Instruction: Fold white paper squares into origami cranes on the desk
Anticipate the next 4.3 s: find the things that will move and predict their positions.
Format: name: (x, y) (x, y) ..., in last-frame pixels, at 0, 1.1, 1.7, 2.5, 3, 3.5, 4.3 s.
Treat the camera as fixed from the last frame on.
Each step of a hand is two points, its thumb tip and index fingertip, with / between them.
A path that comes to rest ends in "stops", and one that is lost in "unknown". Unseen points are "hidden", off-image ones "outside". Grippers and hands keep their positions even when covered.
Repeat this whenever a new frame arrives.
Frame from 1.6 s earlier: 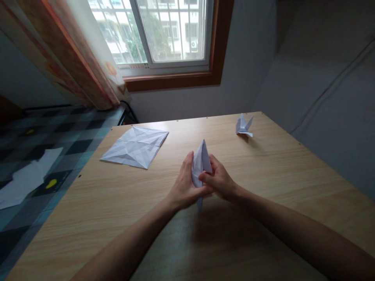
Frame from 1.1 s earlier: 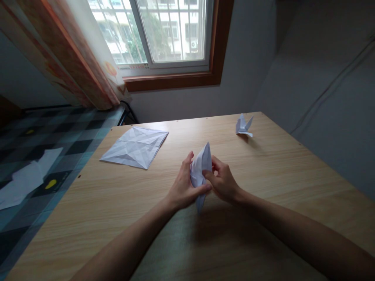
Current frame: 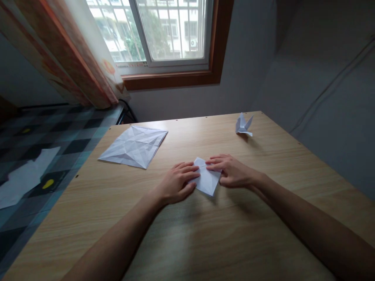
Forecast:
left hand: (194, 183)/(201, 177) (203, 189)/(200, 178) (201, 193)/(202, 173) (197, 180)/(195, 182) (194, 175)/(195, 172) (197, 182)/(200, 175) (198, 191)/(204, 175)
right hand: (217, 177)/(205, 171) (212, 191)/(205, 169) (215, 182)/(208, 179) (211, 184)/(217, 183) (213, 174)/(213, 175) (209, 189)/(206, 192) (221, 172)/(210, 173)

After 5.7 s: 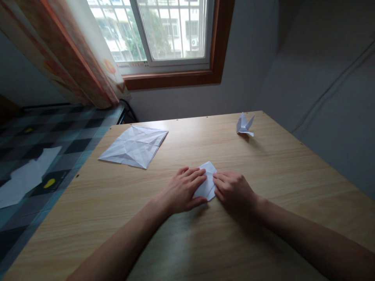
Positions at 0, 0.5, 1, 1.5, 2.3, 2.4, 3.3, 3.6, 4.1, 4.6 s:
partly folded white origami paper: (207, 180) (208, 182) (207, 183) (206, 180) (205, 173) (205, 173) (204, 171) (203, 174) (203, 174) (199, 178)
left hand: (207, 201)/(208, 180) (209, 211)/(207, 169) (206, 201)/(198, 183) (205, 196)/(194, 190) (202, 187)/(196, 192) (203, 189)/(197, 193) (193, 185)/(197, 180) (197, 183)/(195, 185) (195, 175)/(192, 153) (192, 168)/(192, 171)
right hand: (217, 186)/(214, 188) (215, 185)/(209, 170) (217, 193)/(218, 183) (220, 176)/(220, 179) (203, 189)/(200, 184) (203, 189)/(198, 185) (214, 183)/(209, 183) (215, 190)/(215, 192) (216, 187)/(206, 190) (211, 195)/(202, 198)

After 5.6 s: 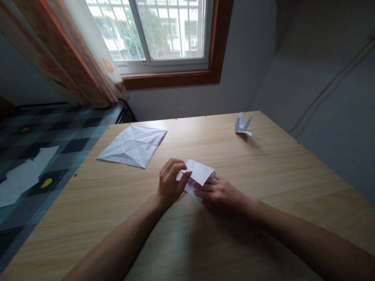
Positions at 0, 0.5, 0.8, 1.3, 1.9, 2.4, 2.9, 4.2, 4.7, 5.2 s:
partly folded white origami paper: (198, 176) (207, 167) (209, 165) (211, 164) (209, 170) (210, 170) (211, 174) (206, 186) (209, 188) (207, 178)
left hand: (189, 172)/(188, 173) (202, 185)/(205, 182) (203, 187)/(203, 186) (201, 186)/(205, 185) (205, 189)/(207, 185) (209, 201)/(213, 189) (211, 205)/(215, 192) (200, 179)/(195, 182) (204, 191)/(207, 186) (209, 204)/(209, 175)
right hand: (202, 197)/(195, 194) (209, 185)/(204, 183) (219, 181)/(213, 181) (217, 173)/(212, 177) (218, 163)/(221, 145) (217, 159)/(215, 158) (214, 160)/(214, 159) (212, 178)/(212, 182) (210, 181)/(211, 171) (214, 169)/(216, 159)

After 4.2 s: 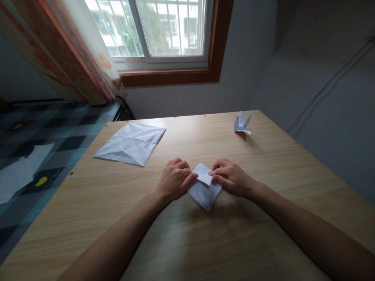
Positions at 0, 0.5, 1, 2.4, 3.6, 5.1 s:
partly folded white origami paper: (204, 184) (208, 186) (206, 177) (195, 165) (207, 177) (201, 174)
left hand: (199, 177)/(194, 181) (203, 189)/(206, 185) (208, 202)/(207, 174) (175, 154)/(175, 153) (206, 197)/(207, 175) (203, 200)/(197, 178)
right hand: (211, 177)/(210, 181) (209, 179)/(210, 169) (213, 167)/(215, 157) (213, 174)/(214, 151) (212, 166)/(212, 157) (208, 187)/(212, 186)

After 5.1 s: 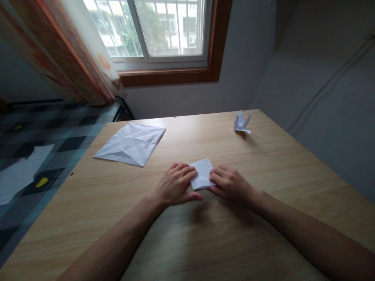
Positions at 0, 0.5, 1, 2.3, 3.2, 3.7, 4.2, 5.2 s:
left hand: (203, 199)/(197, 178) (198, 183)/(190, 187) (196, 178)/(196, 178) (198, 189)/(201, 170) (200, 191)/(202, 169) (200, 192)/(203, 171) (202, 194)/(200, 165) (202, 196)/(193, 181)
right hand: (208, 187)/(212, 185) (209, 185)/(216, 187) (211, 182)/(207, 186) (222, 179)/(209, 166) (211, 171)/(207, 167) (211, 181)/(204, 180) (212, 178)/(208, 160) (216, 181)/(210, 183)

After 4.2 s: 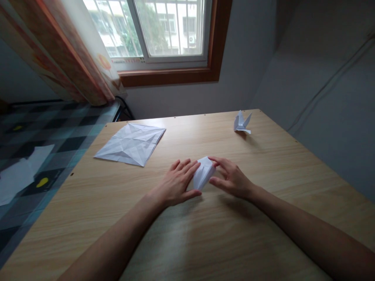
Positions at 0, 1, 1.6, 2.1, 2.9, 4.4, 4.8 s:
partly folded white origami paper: (203, 173) (201, 175) (201, 172) (203, 174) (200, 168) (197, 163) (193, 166)
left hand: (202, 194)/(201, 165) (202, 196)/(193, 181) (194, 181)/(193, 182) (197, 180)/(190, 178) (200, 180)/(195, 182) (190, 169)/(187, 145) (183, 156)/(177, 171)
right hand: (212, 178)/(208, 160) (216, 181)/(210, 183) (214, 181)/(210, 181) (217, 173)/(214, 175) (201, 183)/(197, 176) (209, 185)/(202, 185) (208, 191)/(200, 192)

